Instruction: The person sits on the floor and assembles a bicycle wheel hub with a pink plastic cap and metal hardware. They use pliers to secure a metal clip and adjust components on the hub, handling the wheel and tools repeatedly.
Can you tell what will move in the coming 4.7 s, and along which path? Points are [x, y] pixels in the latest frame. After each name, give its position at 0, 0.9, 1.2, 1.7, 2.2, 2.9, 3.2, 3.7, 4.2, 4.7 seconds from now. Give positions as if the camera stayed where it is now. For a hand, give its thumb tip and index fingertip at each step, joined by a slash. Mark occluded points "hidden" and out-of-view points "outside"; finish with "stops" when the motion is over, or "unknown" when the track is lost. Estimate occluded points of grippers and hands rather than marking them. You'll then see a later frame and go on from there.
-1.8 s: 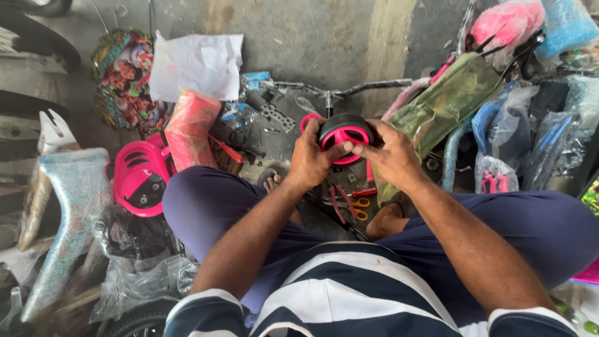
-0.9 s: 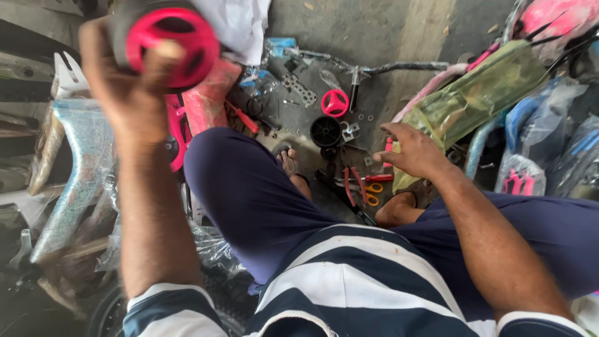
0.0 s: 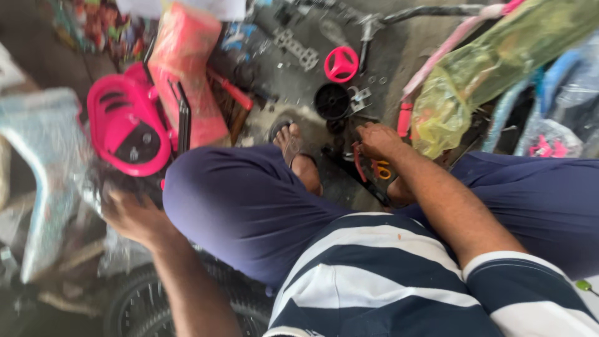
black slotted bracket with axle bolt: [360, 178] [324, 170] [313, 139] [263, 2] [282, 19] [308, 162] [316, 160] [297, 176] [271, 177] [290, 177]
black plastic wheel: [331, 100] [331, 100] [331, 100] [331, 100] hidden hidden hidden hidden hidden [450, 42]
left hand: [107, 193]/[109, 190] [302, 40]/[278, 22] [330, 55]/outside [302, 11]/outside [308, 25]/outside [383, 55]/outside [395, 72]/[385, 9] [355, 59]/outside [322, 47]/outside [363, 63]/[346, 5]
right hand: [360, 148]/[362, 135] [315, 143]/[313, 139] [334, 54]/[343, 55] [358, 43]/[370, 23] [372, 88]/[377, 83] [404, 20]/[420, 4] [408, 31]/outside [384, 37]/outside [291, 111]/[298, 86] [527, 18]/[444, 4]

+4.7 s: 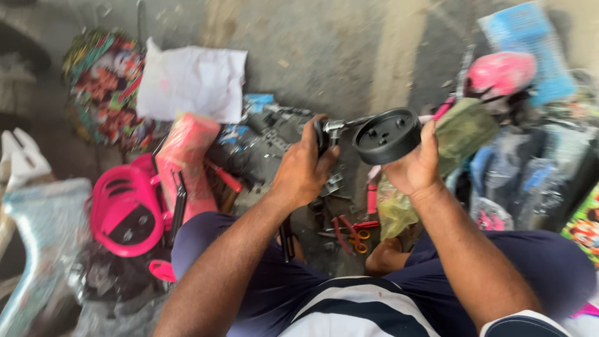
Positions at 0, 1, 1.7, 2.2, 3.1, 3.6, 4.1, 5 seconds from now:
black slotted bracket with axle bolt: [285, 232] [289, 246] [290, 249] [295, 229] [191, 165] [168, 160] [201, 163] [202, 171]
black plastic wheel: [387, 137] [403, 163] [382, 164] [378, 153] [303, 148] [280, 149] [313, 161] [322, 169]
left hand: [335, 149]/[321, 115] [353, 176]/[354, 134] [356, 193]/[370, 151] [356, 196]/[367, 186] [290, 146]/[294, 115] [273, 140]/[271, 109] [308, 158]/[309, 127] [314, 161]/[311, 155]
right hand: [430, 124]/[383, 115] [436, 182]/[410, 139] [360, 207]/[405, 134] [422, 164]/[416, 143] [345, 175]/[347, 169] [335, 172]/[339, 165] [322, 168]/[322, 162] [321, 173]/[327, 168]

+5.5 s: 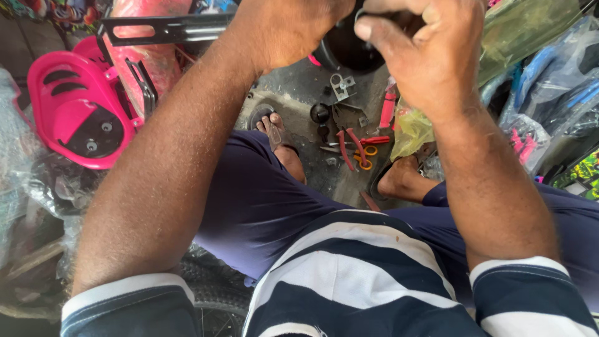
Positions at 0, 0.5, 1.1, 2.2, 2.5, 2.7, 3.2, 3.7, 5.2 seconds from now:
black slotted bracket with axle bolt: [170, 29] [166, 29] [132, 9] [133, 14] [133, 15] [150, 15] outside outside outside
black plastic wheel: [352, 33] [357, 23] outside [326, 1] [326, 9] outside [332, 12] [339, 95] [369, 110]
red-handled pliers: [348, 143] [348, 143] [342, 141] [308, 70] [308, 70] [308, 70] [308, 70] hidden hidden
red-handled screwdriver: [372, 140] [372, 140] [372, 140] [372, 140] [378, 139] [381, 138] [363, 137] [389, 154] [389, 154]
right hand: [368, 27]/[374, 12] [402, 35]/[417, 24] [346, 134]/[352, 129] [360, 128]/[359, 122] [354, 137]/[354, 136] [344, 147]/[348, 145] [372, 141]/[373, 136] [366, 124]/[369, 121] [391, 71]/[402, 66]

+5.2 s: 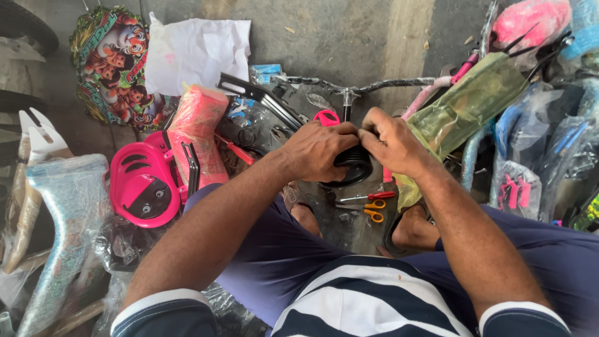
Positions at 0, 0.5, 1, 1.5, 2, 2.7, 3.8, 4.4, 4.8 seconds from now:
black slotted bracket with axle bolt: [264, 97] [265, 106] [266, 111] [266, 109] [263, 110] [265, 106] [266, 104] [238, 109] [159, 104]
black plastic wheel: [348, 164] [354, 167] [356, 169] [357, 167] [355, 164] [356, 168] [355, 167] [336, 158] [286, 107]
left hand: [340, 174]/[350, 148] [344, 176]/[356, 146] [346, 178]/[357, 149] [349, 174]/[364, 144] [346, 172]/[361, 139] [347, 176]/[360, 145] [344, 177]/[359, 149] [327, 165]/[332, 141] [280, 105]/[269, 85]
right hand: [361, 134]/[368, 130] [363, 129]/[371, 126] [364, 125]/[370, 123] [372, 133]/[367, 125] [367, 137]/[366, 131] [368, 142]/[366, 134] [363, 126]/[371, 139] [365, 122]/[371, 130] [384, 136]/[392, 129]

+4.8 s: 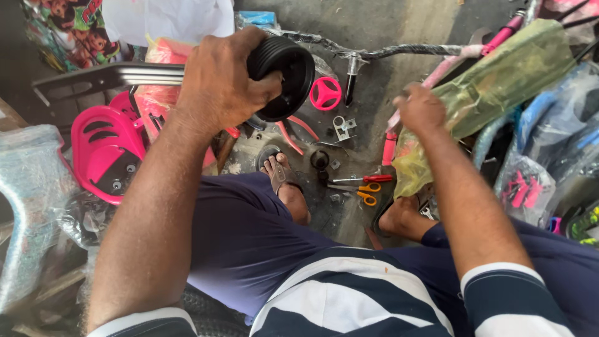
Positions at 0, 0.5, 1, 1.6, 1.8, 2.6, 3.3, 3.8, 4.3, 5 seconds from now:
black slotted bracket with axle bolt: [112, 77] [119, 76] [118, 79] [118, 79] [121, 72] [153, 68] [161, 66] [153, 68] [146, 70] [120, 97]
black plastic wheel: [283, 79] [283, 69] [286, 72] [288, 66] [296, 65] [294, 69] [296, 67] [295, 73] [295, 78] [277, 42]
red-handled screwdriver: [370, 179] [370, 179] [370, 179] [370, 179] [370, 179] [370, 179] [370, 179] [370, 179] [355, 207] [366, 207]
plastic-wrapped handlebar: [356, 56] [352, 41] [342, 40] stops
pink plastic hub cap: [325, 94] [325, 94] [326, 102] [325, 110] stops
yellow-green plastic bag of parts: [491, 84] [491, 84] [491, 84] [491, 84] [486, 80] [508, 109] stops
pink wrapped curved tube: [435, 77] [435, 77] [435, 77] [428, 72] [432, 85] [472, 98] stops
left hand: [275, 76]/[262, 48] [277, 70]/[261, 35] [278, 72]/[262, 42] [281, 66]/[267, 33] [288, 66]/[274, 34] [292, 65]/[279, 33] [288, 64]/[277, 40] unknown
right hand: [398, 101]/[407, 92] [342, 92]/[343, 71] [331, 120]/[329, 116] [377, 136]/[382, 131] [400, 144]/[405, 145] [368, 151]/[376, 142] [405, 137]/[410, 132] [381, 160]/[379, 153] [359, 205]/[357, 201] [376, 149]/[377, 146]

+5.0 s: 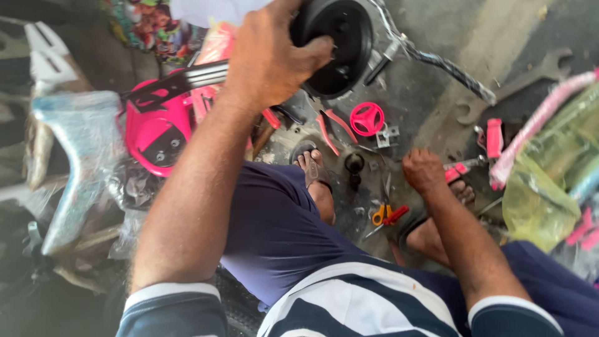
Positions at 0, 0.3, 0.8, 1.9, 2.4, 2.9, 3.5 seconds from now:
black slotted bracket with axle bolt: [178, 84] [172, 80] [175, 93] [183, 94] [183, 92] [181, 87] [234, 72]
black plastic wheel: [334, 47] [329, 49] [320, 43] [312, 47] [316, 49] [331, 59] [342, 53]
plastic-wrapped handlebar: [398, 43] [398, 43] [398, 43] [379, 24] [380, 26] [380, 26] hidden
silver metal clamp bracket: [387, 136] [387, 136] [387, 136] [387, 136] [371, 140] [381, 129] [381, 129]
left hand: [325, 41]/[311, 2] [319, 42]/[305, 4] [312, 39]/[297, 7] [307, 37]/[294, 11] [310, 41]/[296, 15] [312, 38]/[300, 31] [323, 49]/[330, 20]
right hand: [408, 160]/[410, 158] [408, 159]/[410, 156] [403, 151]/[403, 142] [440, 99]/[441, 99] [370, 127]/[372, 121] [359, 175]/[363, 170] [357, 165]/[362, 161]

